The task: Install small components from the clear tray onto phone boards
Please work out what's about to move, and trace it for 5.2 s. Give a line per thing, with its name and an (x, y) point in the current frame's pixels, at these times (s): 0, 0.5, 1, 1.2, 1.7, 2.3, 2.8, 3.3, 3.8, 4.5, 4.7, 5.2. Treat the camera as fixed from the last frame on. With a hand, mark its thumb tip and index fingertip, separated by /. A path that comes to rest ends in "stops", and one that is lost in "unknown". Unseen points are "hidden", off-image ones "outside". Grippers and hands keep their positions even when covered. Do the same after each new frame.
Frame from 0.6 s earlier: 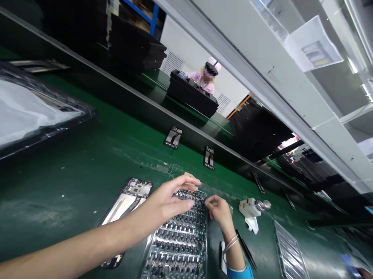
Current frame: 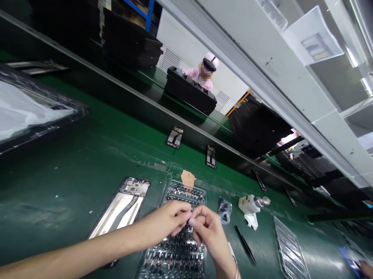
open phone assembly with black flex cable: (175, 137) (175, 137) (175, 137) (175, 137) (175, 137) (175, 137) (175, 137) (175, 137) (175, 137) (175, 137) (208, 143) (198, 194)
small black camera component: (191, 215) (190, 216) (192, 219) (192, 220) (192, 223) (193, 231) (193, 231) (192, 231) (194, 225) (195, 211) (191, 204) (183, 181)
left hand: (195, 212)/(184, 227) (192, 212)/(186, 224) (192, 218)/(188, 227) (193, 218)/(188, 228) (193, 220)/(189, 231) (193, 228)/(190, 239) (193, 227)/(190, 237) (191, 229)/(188, 238) (196, 224)/(189, 233) (199, 205)/(193, 217) (196, 196)/(189, 206) (186, 176)/(183, 185)
right hand: (189, 218)/(192, 221) (198, 213)/(196, 216) (231, 223)/(231, 221) (226, 223)/(224, 220) (227, 221)/(224, 221) (195, 229)/(195, 233) (196, 233)/(197, 235) (197, 238)/(193, 238) (201, 227)/(196, 225) (198, 155)/(202, 153) (200, 151)/(204, 150) (197, 216)/(209, 195)

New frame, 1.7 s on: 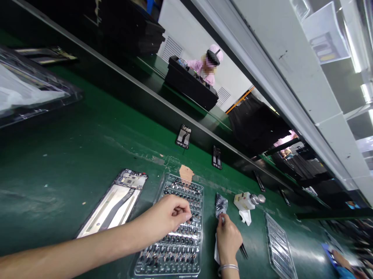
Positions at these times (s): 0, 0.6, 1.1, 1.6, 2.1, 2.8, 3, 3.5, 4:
open phone assembly with black flex cable: (184, 136) (184, 136) (184, 136) (184, 136) (184, 136) (184, 136) (209, 140) (205, 192) (203, 237)
small black camera component: (191, 219) (191, 227) (191, 226) (190, 227) (192, 221) (194, 207) (190, 200) (183, 176) (194, 205)
left hand: (191, 216)/(186, 226) (191, 224)/(187, 235) (191, 222)/(187, 233) (189, 225)/(186, 234) (194, 220)/(187, 229) (199, 201)/(191, 213) (196, 192)/(188, 202) (187, 172)/(183, 181) (191, 199)/(193, 208)
right hand: (222, 217)/(220, 217) (193, 225)/(192, 229) (193, 228)/(195, 230) (194, 234)/(191, 234) (199, 223)/(194, 221) (197, 151)/(201, 150) (200, 147)/(203, 146) (195, 211)/(207, 191) (203, 219)/(196, 209)

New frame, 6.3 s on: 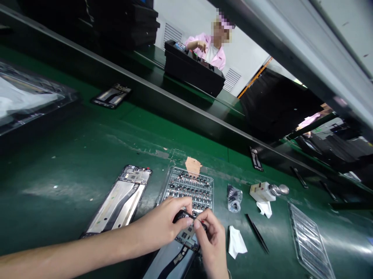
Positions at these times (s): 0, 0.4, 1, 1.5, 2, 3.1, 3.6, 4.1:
open phone assembly with black flex cable: (176, 254) (187, 230) (177, 229) (196, 211) (189, 132) (175, 125) stops
small black camera component: hidden hidden hidden hidden (206, 228) (186, 218) (188, 218) hidden
left hand: (189, 218)/(189, 218) (190, 252)/(211, 207) (179, 207)/(207, 263) (196, 206)/(201, 225) (188, 128)/(187, 125) (182, 209)/(180, 221) (183, 216)/(178, 228) (177, 249)/(176, 260)
right hand: (196, 219)/(196, 230) (220, 210)/(214, 216) (218, 222)/(219, 214) (233, 207)/(230, 198) (211, 232)/(208, 233) (189, 219)/(187, 222) (191, 223)/(192, 229) (206, 218)/(206, 222)

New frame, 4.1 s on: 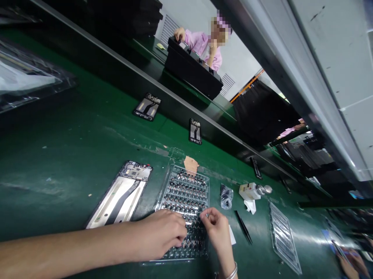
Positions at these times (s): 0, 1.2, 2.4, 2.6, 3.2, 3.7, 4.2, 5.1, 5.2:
open phone assembly with black flex cable: (147, 107) (147, 107) (147, 107) (147, 107) (147, 107) (147, 107) (176, 116) (189, 152) (198, 199)
small black camera component: hidden (186, 221) (188, 220) (188, 220) (190, 220) (194, 206) (184, 162) (179, 155) (186, 174)
left hand: (177, 242)/(176, 252) (187, 218)/(182, 232) (190, 214)/(185, 223) (189, 214)/(184, 223) (190, 216)/(187, 228) (197, 205)/(192, 212) (187, 161)/(184, 170) (184, 153)/(183, 161) (192, 173)/(186, 181)
right hand: (201, 214)/(201, 218) (227, 205)/(226, 203) (192, 222)/(189, 221) (190, 221)/(188, 219) (205, 204)/(201, 203) (190, 143)/(195, 141) (184, 130)/(190, 128) (185, 173)/(200, 152) (189, 198)/(206, 174)

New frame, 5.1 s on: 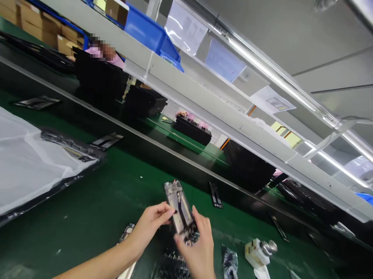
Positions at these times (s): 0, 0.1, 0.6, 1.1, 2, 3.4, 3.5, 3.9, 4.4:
open phone assembly with black flex cable: (181, 211) (184, 239) (207, 273) (200, 275) outside outside outside (187, 267) (189, 263)
small black camera component: (175, 212) (181, 231) (187, 261) hidden hidden hidden hidden hidden hidden
left hand: (179, 209)/(179, 217) (186, 228)/(182, 240) (180, 255)/(190, 261) outside outside/(187, 276) outside (180, 278)/outside outside/(197, 254) (183, 266)/outside
right hand: (181, 231)/(194, 205) (185, 262)/(200, 230) (203, 270)/(194, 267) (197, 275)/(188, 273) (189, 277)/outside (184, 278)/outside outside (201, 265)/(198, 277) (205, 275)/outside

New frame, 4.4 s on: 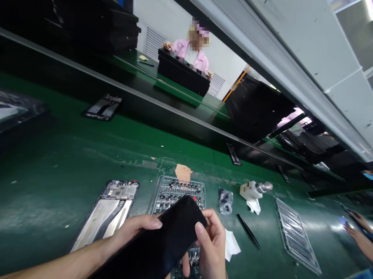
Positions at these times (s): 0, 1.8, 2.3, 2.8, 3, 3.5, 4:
open phone assembly with black flex cable: (156, 244) (188, 144) stops
small black camera component: hidden (197, 239) (189, 240) (178, 242) (182, 242) (181, 251) (180, 254)
right hand: (197, 222)/(194, 223) (205, 245)/(199, 244) unknown

